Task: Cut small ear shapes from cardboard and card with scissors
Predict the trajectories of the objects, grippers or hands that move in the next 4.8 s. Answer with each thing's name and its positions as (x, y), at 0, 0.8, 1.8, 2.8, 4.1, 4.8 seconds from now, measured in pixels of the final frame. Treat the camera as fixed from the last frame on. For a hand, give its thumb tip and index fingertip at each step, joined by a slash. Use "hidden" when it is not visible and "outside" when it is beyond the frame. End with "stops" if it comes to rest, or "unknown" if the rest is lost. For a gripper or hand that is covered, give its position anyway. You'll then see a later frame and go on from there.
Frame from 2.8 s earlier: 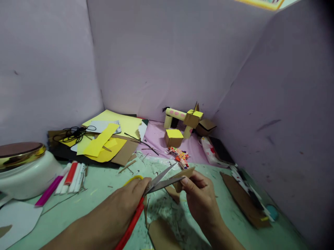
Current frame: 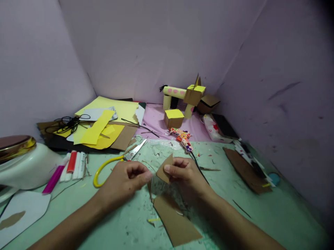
scissors with red and yellow handles: (123, 159) (123, 159) (123, 159) (123, 159) (126, 160) (141, 168)
brown cardboard ear with white back: (164, 170) (158, 173) (160, 174) (159, 174) (168, 165) (176, 160)
left hand: (152, 173)/(149, 181) (156, 177)/(148, 184) (159, 178)/(149, 185) (158, 180)/(148, 187) (114, 175)/(123, 161) (137, 173)/(148, 156)
right hand: (163, 167)/(165, 172) (171, 166)/(161, 170) (161, 171)/(165, 177) (162, 176)/(165, 178) (168, 162)/(169, 165) (178, 157)/(177, 158)

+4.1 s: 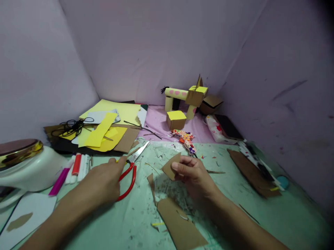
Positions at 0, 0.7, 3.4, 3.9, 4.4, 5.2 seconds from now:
scissors with red and yellow handles: (129, 162) (143, 171) hidden (147, 180) (148, 180) (150, 182)
brown cardboard ear with white back: (171, 167) (179, 162) (182, 168) (180, 170) (179, 168) (174, 175)
left hand: (118, 178)/(126, 164) (141, 175)/(151, 159) unknown
right hand: (171, 165)/(172, 167) (181, 160)/(180, 161) (178, 168)/(180, 173) (176, 170)/(176, 174) (177, 167)/(178, 173) (172, 174)/(169, 179)

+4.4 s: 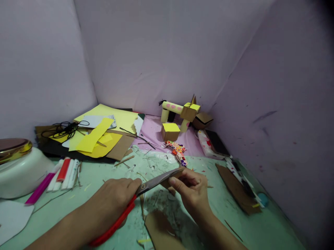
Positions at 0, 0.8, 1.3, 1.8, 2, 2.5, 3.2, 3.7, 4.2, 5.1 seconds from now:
scissors with red and yellow handles: (139, 191) (140, 193) (139, 194) (123, 168) (117, 166) stops
brown cardboard ear with white back: (171, 180) (166, 186) (165, 186) (162, 181) (162, 181) (154, 192) (155, 187) (154, 182) (144, 164) (148, 172)
second brown cardboard ear: hidden hidden hidden hidden hidden hidden hidden (167, 173) (194, 161) (183, 168)
blue and brown card triangle: (170, 186) (170, 186) (170, 186) (170, 186) (170, 186) (170, 186) (170, 186) (170, 186) (170, 186) (175, 167)
left hand: (126, 197)/(139, 193) (124, 196)/(141, 191) (127, 201)/(140, 200) (120, 170)/(120, 168) (117, 171)/(115, 167) (154, 200)/(148, 210) (155, 195)/(143, 201) (155, 188)/(143, 197) (143, 170)/(136, 175) (147, 174)/(140, 185)
right hand: (169, 178)/(170, 185) (164, 185)/(160, 190) (162, 183)/(163, 189) (162, 180)/(165, 184) (161, 180)/(164, 182) (153, 192)/(157, 195) (156, 186)/(158, 190) (165, 170)/(165, 176) (189, 153)/(188, 158) (175, 171)/(177, 168)

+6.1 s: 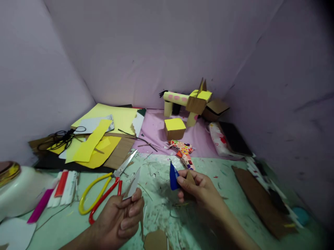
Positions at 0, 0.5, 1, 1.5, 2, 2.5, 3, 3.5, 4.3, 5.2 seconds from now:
brown cardboard ear with white back: (133, 186) (141, 191) (158, 205) (153, 214) (154, 213) (154, 211) (152, 212) (160, 202) (151, 220) (161, 211)
second brown cardboard ear: (190, 181) (191, 183) (176, 204) (171, 208) (171, 208) (172, 209) (175, 204) (179, 200) (172, 209) (164, 209)
left hand: (136, 199)/(135, 200) (142, 196)/(143, 200) (152, 204)/(152, 207) (148, 207)/(152, 215) (147, 209)/(153, 211) (146, 205)/(148, 203) (146, 212)/(152, 220) (138, 223)/(145, 233) (152, 212)/(152, 223) (158, 210)/(152, 225)
right hand: (177, 177)/(177, 177) (175, 180)/(174, 174) (156, 208)/(160, 214) (155, 213)/(159, 217) (155, 212)/(159, 218) (155, 209)/(155, 216) (155, 214)/(150, 218) (160, 199)/(168, 208) (156, 205)/(150, 203) (167, 182)/(148, 186)

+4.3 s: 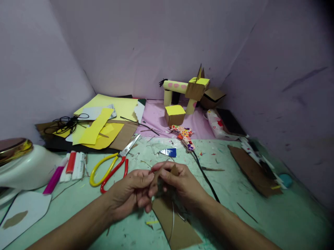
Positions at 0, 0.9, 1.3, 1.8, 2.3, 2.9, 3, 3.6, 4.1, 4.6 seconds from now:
brown cardboard ear with white back: (157, 181) (164, 177) (148, 157) (155, 163) (158, 166) (150, 166) (149, 164) (155, 168) (151, 166) (155, 164)
second brown cardboard ear: (174, 172) (167, 175) (165, 171) (163, 166) (162, 162) (161, 162) (157, 167) (157, 165) stops
blue and brown card triangle: (169, 153) (169, 153) (169, 152) (166, 167) (169, 162) (173, 160) (169, 164) (168, 168) (167, 168) (171, 165)
left hand: (157, 174)/(157, 185) (162, 177)/(157, 190) (145, 161)/(141, 170) (153, 165)/(149, 179) (151, 163)/(149, 172) (153, 163)/(150, 165) (153, 161)/(150, 164) (160, 170)/(159, 169) (157, 166)/(155, 169) (155, 166)/(151, 176)
right hand: (160, 168)/(154, 171) (169, 155)/(152, 158) (174, 154)/(167, 146) (164, 162)/(161, 161) (162, 167)/(162, 160) (164, 164)/(166, 158) (162, 168)/(163, 161) (159, 172)/(160, 169) (154, 179)/(161, 170) (158, 170)/(163, 170)

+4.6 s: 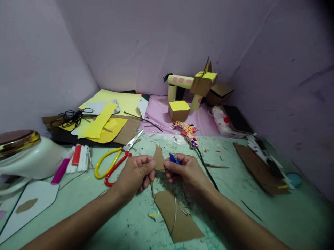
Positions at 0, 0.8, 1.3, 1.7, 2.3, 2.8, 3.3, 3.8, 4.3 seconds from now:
brown cardboard ear with white back: (158, 159) (159, 160) (158, 160) (160, 162) (159, 163) (160, 162) (160, 163) (153, 154) (152, 150)
second brown cardboard ear: (160, 158) (160, 159) (160, 159) (161, 161) (161, 162) (161, 162) (161, 162) (166, 155) (181, 148)
blue and brown card triangle: (174, 160) (174, 160) (175, 161) (171, 162) (170, 163) (171, 163) (169, 163) (177, 161) (188, 169)
left hand: (158, 160)/(154, 170) (158, 160)/(154, 171) (157, 161)/(155, 172) (159, 163)/(156, 174) (159, 163)/(154, 175) (156, 160)/(155, 173) (162, 167)/(156, 171) (154, 156)/(149, 166) (154, 156)/(152, 156)
right hand: (161, 165)/(166, 164) (161, 166)/(166, 165) (160, 168)/(166, 165) (162, 168)/(164, 168) (161, 169)/(164, 169) (164, 169)/(166, 168) (163, 170)/(165, 169) (167, 160)/(169, 160) (184, 160)/(177, 150)

